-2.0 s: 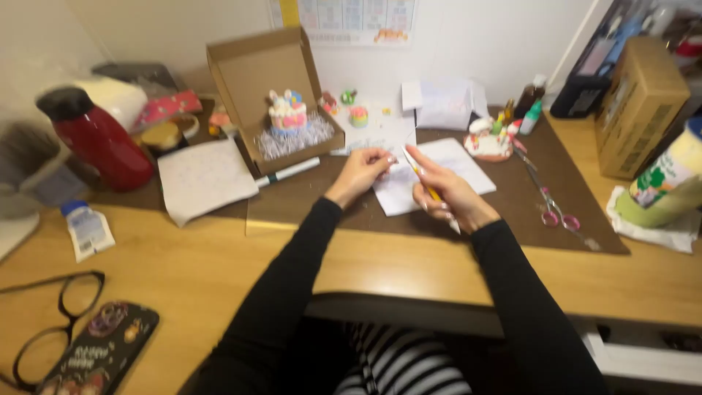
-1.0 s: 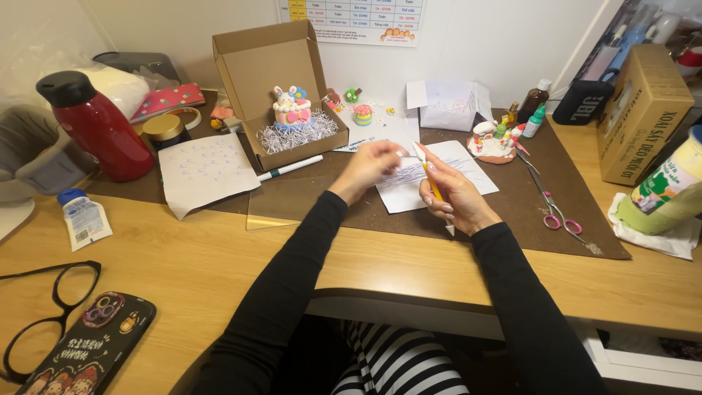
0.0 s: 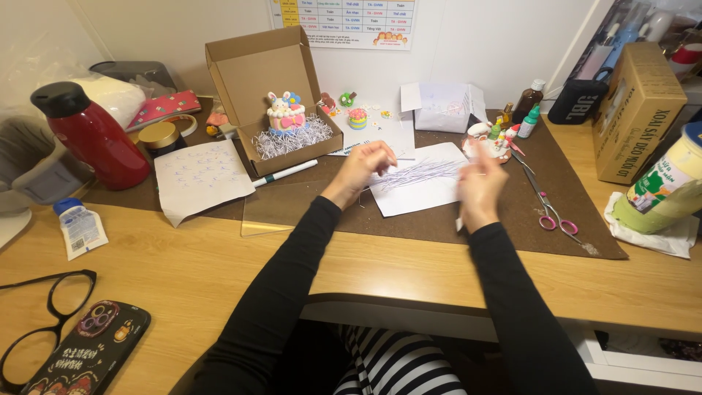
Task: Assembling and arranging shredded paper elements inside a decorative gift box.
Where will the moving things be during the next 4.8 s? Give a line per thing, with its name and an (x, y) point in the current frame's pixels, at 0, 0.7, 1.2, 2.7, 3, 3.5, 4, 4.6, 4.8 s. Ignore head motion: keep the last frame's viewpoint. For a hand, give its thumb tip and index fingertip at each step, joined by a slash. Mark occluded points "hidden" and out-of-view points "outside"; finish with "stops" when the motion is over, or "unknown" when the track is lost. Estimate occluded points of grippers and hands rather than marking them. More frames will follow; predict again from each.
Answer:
yellow sculpting tool with white tips: (466, 189) (432, 206) (444, 210) (422, 189) (423, 188) (417, 192) (459, 162) (454, 155) (451, 159)
thin white paper strip: (404, 159) (406, 172) (399, 163) (396, 162) (397, 162) (393, 170) (384, 150) hidden hidden
left hand: (391, 156)/(398, 158) (400, 167)/(404, 172) (393, 161)/(397, 165) (385, 158)/(394, 160) (394, 162)/(396, 159) (391, 166)/(395, 169) (379, 149)/(382, 152) (281, 128)/(280, 128) (267, 130)/(277, 121)
right hand: (469, 167)/(477, 139) (415, 179)/(404, 155) (423, 176)/(416, 147) (409, 164)/(396, 150) (410, 164)/(397, 148) (404, 174)/(392, 156) (460, 151)/(459, 128) (457, 152)/(455, 126) (453, 152)/(449, 126)

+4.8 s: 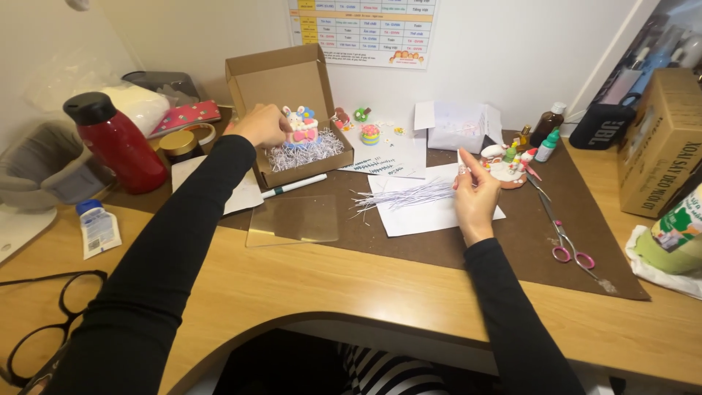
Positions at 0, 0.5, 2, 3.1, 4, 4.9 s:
yellow sculpting tool with white tips: (462, 181) (462, 180) (455, 182) (449, 189) (446, 214) (449, 208)
left hand: (281, 144)/(292, 136) (302, 182)/(309, 172) (302, 162)/(305, 161) (371, 201)/(368, 195) (388, 178)/(389, 180) (395, 177)/(398, 176)
right hand: (465, 174)/(462, 149) (465, 175)/(462, 150) (458, 176)/(453, 155) (451, 181)/(445, 162) (428, 191)/(417, 176) (436, 180)/(426, 165)

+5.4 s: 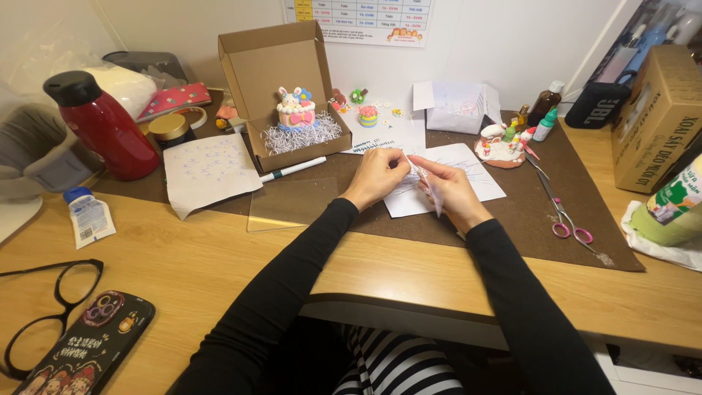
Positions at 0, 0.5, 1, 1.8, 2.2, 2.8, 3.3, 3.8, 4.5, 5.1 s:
yellow sculpting tool with white tips: (434, 197) (480, 189) (433, 198) (439, 196) (472, 181) (474, 178) (466, 178) (463, 179) (459, 183) (445, 205)
left hand: (407, 165)/(408, 170) (398, 156)/(400, 164) (404, 159)/(410, 166) (400, 156)/(406, 165) (404, 168)/(406, 178) (267, 135)/(272, 138) (364, 156)/(365, 143) (374, 152)/(376, 153) (424, 199)/(409, 192) (393, 164)/(396, 160)
right hand: (423, 177)/(414, 159) (498, 158)/(505, 136) (419, 174)/(410, 153) (423, 177)/(414, 150) (472, 163)/(468, 139) (475, 162)/(475, 140) (468, 163)/(467, 140) (464, 163)/(461, 140) (457, 167)/(453, 146) (423, 179)/(411, 156)

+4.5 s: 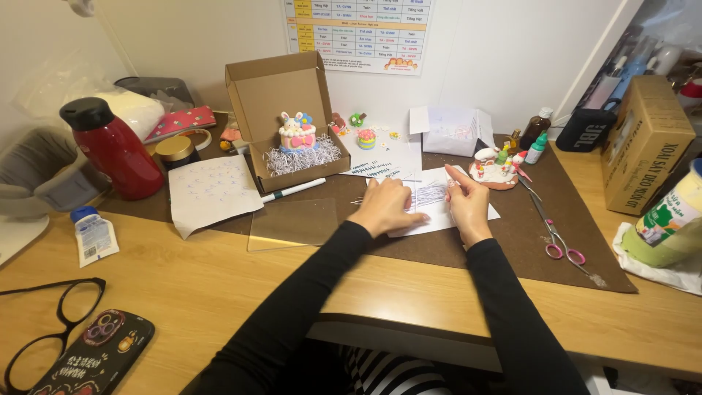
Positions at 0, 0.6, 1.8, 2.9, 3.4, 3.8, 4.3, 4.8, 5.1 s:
yellow sculpting tool with white tips: (454, 201) (440, 223) (437, 216) (445, 219) (434, 218) (444, 215) (431, 220) (459, 207) (430, 215)
thin white paper strip: hidden (406, 165) (407, 191) (407, 180) (402, 183) (408, 193) (403, 191) (384, 178) (399, 186)
left hand: (421, 217)/(406, 210) (390, 183)/(393, 179) (400, 192)/(402, 189) (391, 175)/(396, 171) (394, 182)/(401, 180) (399, 191)/(402, 194) (399, 187)/(404, 186) (381, 176)/(385, 180) (394, 183)/(398, 184)
right hand: (453, 186)/(448, 165) (419, 197)/(408, 175) (423, 194)/(412, 177) (429, 189)/(425, 165) (419, 196)/(410, 173) (431, 191)/(424, 172) (415, 196)/(403, 177) (460, 181)/(459, 156) (414, 196)/(407, 172)

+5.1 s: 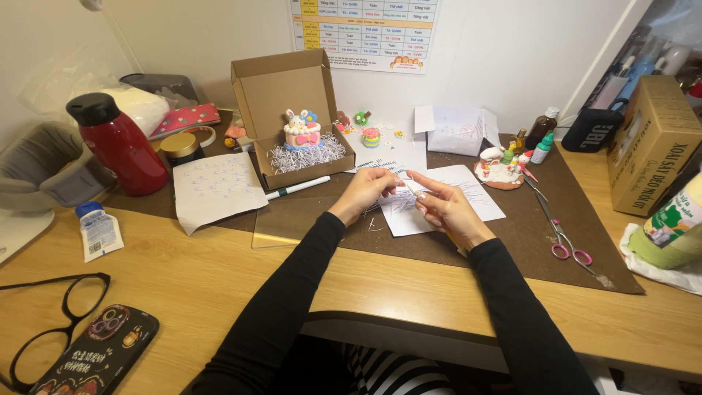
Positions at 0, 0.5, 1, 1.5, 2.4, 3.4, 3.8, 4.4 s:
yellow sculpting tool with white tips: (434, 215) (463, 202) (459, 203) (457, 202) (442, 215) (452, 216) (437, 218) (484, 202)
thin white paper strip: hidden hidden hidden (386, 181) (410, 174) (394, 166) (434, 160) (394, 187)
left hand: (399, 183)/(403, 184) (305, 145)/(309, 143) (347, 157)/(347, 144) (377, 181)/(380, 179) (397, 174)/(399, 174) (393, 166)/(395, 164) (407, 178)/(410, 174) (388, 187)/(383, 189)
right hand: (419, 195)/(412, 172) (462, 183)/(462, 165) (460, 185)/(458, 165) (457, 186)/(454, 164) (431, 185)/(423, 166) (442, 187)/(445, 171) (421, 194)/(415, 168) (496, 181)/(498, 154)

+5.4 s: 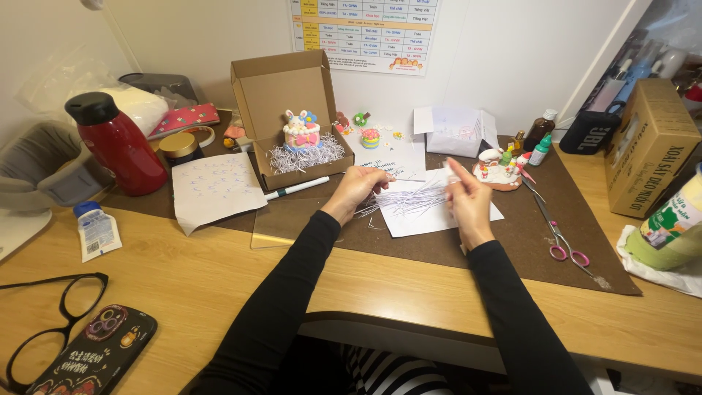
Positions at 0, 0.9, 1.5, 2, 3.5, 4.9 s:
yellow sculpting tool with white tips: (455, 211) (452, 212) (449, 215) (449, 212) (439, 221) (445, 213)
thin white paper strip: (393, 181) (342, 175) (307, 171) stops
left hand: (390, 177)/(392, 182) (276, 162)/(283, 160) (382, 213)/(378, 203) (394, 195)/(398, 186) (398, 200)/(395, 194) (399, 190)/(403, 187)
right hand: (453, 184)/(451, 159) (448, 186)/(444, 166) (442, 186)/(438, 169) (439, 182)/(430, 167) (423, 195)/(411, 188) (433, 184)/(426, 167)

